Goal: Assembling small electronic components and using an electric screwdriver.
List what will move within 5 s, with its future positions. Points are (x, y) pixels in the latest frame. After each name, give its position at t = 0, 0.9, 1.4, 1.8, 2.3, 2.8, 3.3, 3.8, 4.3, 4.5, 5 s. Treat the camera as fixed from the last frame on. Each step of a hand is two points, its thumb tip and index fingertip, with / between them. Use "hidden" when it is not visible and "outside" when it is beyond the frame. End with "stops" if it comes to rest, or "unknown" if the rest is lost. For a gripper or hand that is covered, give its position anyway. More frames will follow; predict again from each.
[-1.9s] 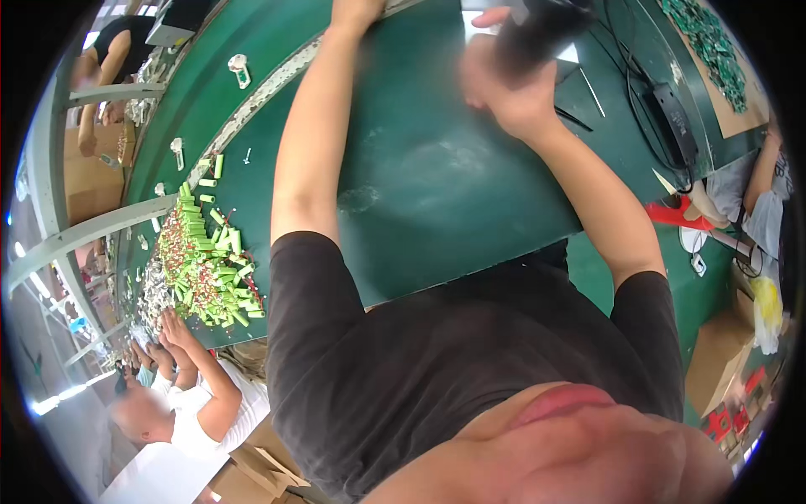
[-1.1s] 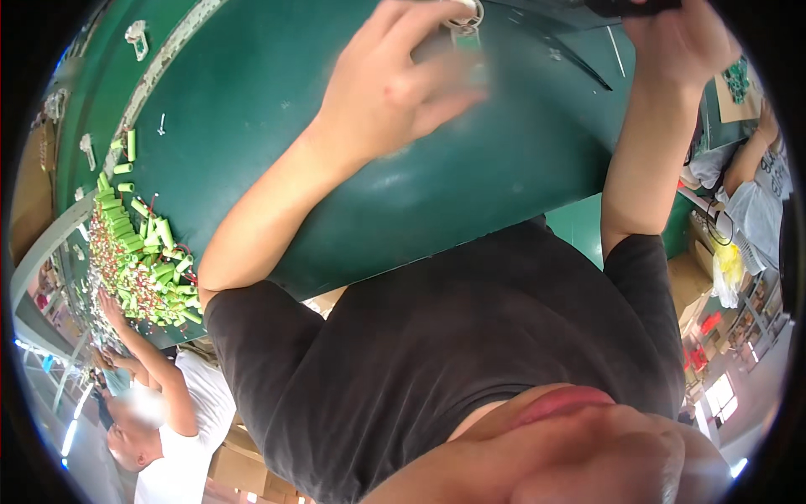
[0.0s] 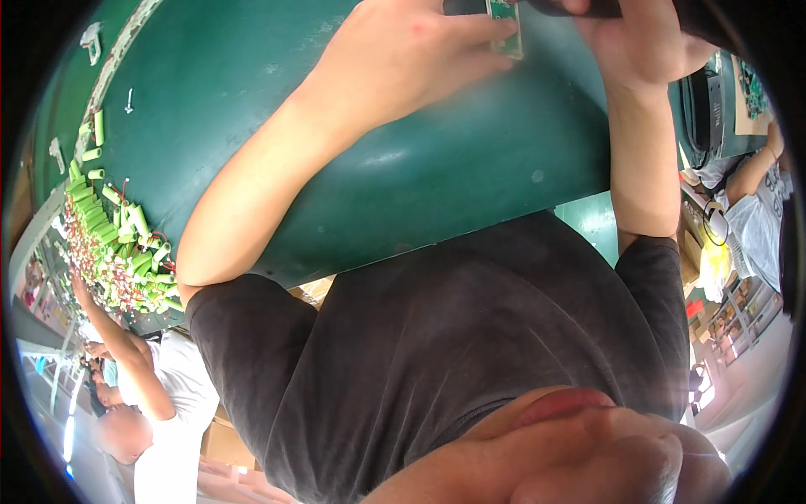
black electric screwdriver: (642, 10) hidden hidden (735, 77) (650, 38) (663, 34) (668, 25) hidden (692, 6) (692, 8) hidden
clear housing with green circuit board: hidden hidden hidden (513, 4) (508, 36) (505, 43) hidden hidden hidden hidden hidden

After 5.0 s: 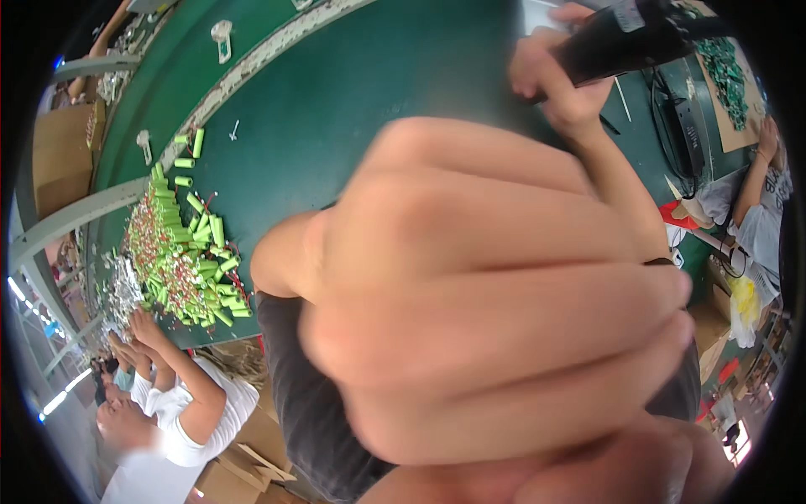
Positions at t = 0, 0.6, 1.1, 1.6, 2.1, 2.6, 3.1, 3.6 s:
black electric screwdriver: (611, 44) (612, 38) (611, 41) (603, 37) (608, 37) (600, 35) (596, 41) (692, 66)
left hand: (493, 218)/(559, 190) (508, 215)/(554, 191) (505, 229)/(536, 207) (532, 245)/(543, 231) (563, 249)/(563, 238) (562, 252)/(545, 243) outside outside

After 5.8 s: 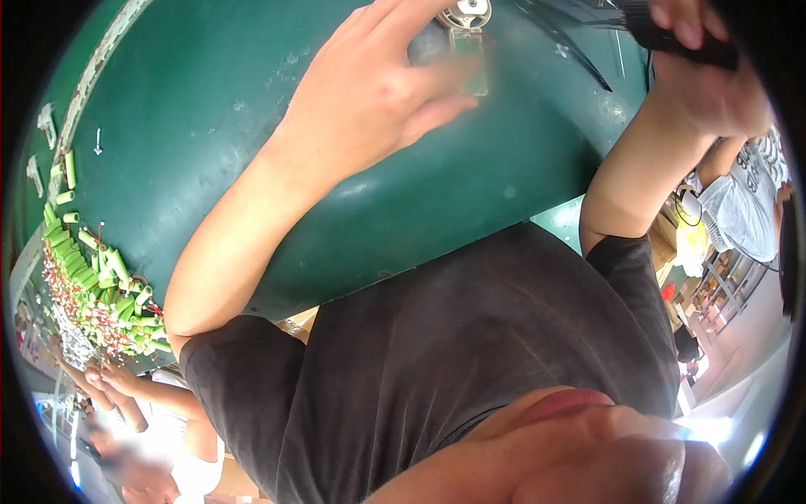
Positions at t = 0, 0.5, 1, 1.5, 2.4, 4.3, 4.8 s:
black electric screwdriver: hidden hidden hidden (603, 40) hidden (706, 52) (668, 40)
clear housing with green circuit board: (467, 43) (473, 35) (483, 33) (451, 59) (436, 88) hidden hidden
left hand: (466, 91)/(479, 58) (482, 69)/(486, 50) (489, 80)/(501, 47) (462, 85)/(471, 54) (458, 102)/(463, 69) (463, 65)/(465, 35) (459, 65)/(472, 34)

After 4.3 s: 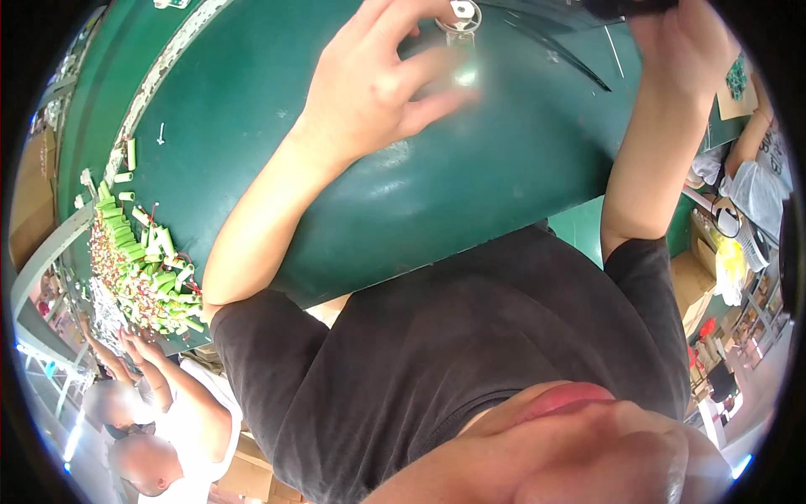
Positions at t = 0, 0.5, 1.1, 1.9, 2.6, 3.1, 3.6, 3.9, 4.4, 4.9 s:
black electric screwdriver: (636, 6) (587, 6) outside outside outside hidden (645, 13) (562, 29) (546, 29) outside
clear housing with green circuit board: hidden hidden hidden hidden (461, 47) (459, 50) (459, 51) (457, 62) (457, 67) outside

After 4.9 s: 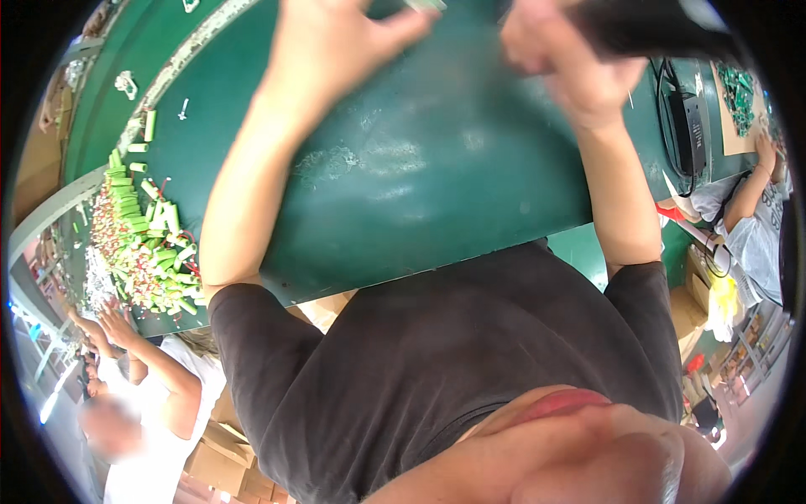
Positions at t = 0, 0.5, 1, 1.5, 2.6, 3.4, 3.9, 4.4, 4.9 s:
black electric screwdriver: (623, 25) (576, 7) (591, 30) (605, 56) (544, 63) (629, 22) outside (717, 76) (627, 54)
clear housing with green circuit board: (426, 5) hidden hidden hidden hidden (131, 99) stops
clear housing with green circuit board: hidden hidden (482, 42) (459, 97) (446, 108) outside hidden hidden hidden
clear housing with green circuit board: hidden hidden hidden hidden hidden hidden hidden (452, 18) (486, 71)
right hand: (530, 5)/outside (486, 20)/outside unknown

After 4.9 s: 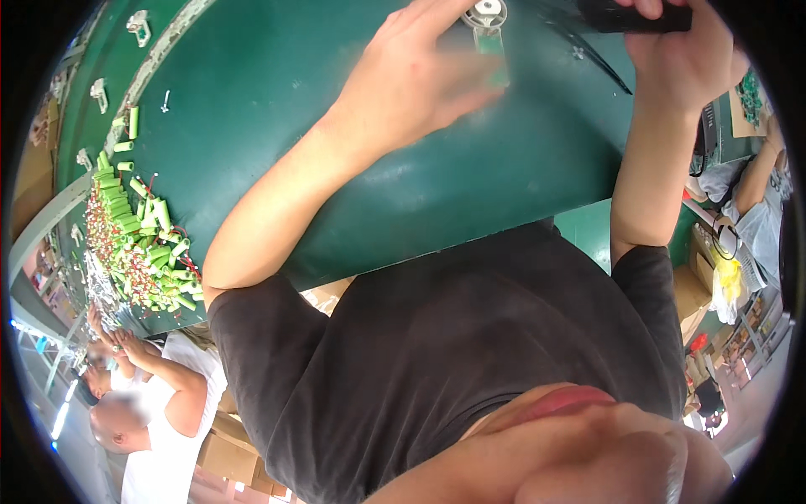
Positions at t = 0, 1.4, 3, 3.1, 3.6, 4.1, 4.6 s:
black electric screwdriver: (649, 18) outside (598, 19) (580, 21) (607, 13) outside outside
clear housing with green circuit board: hidden hidden (484, 50) (483, 51) (485, 57) (446, 3) hidden

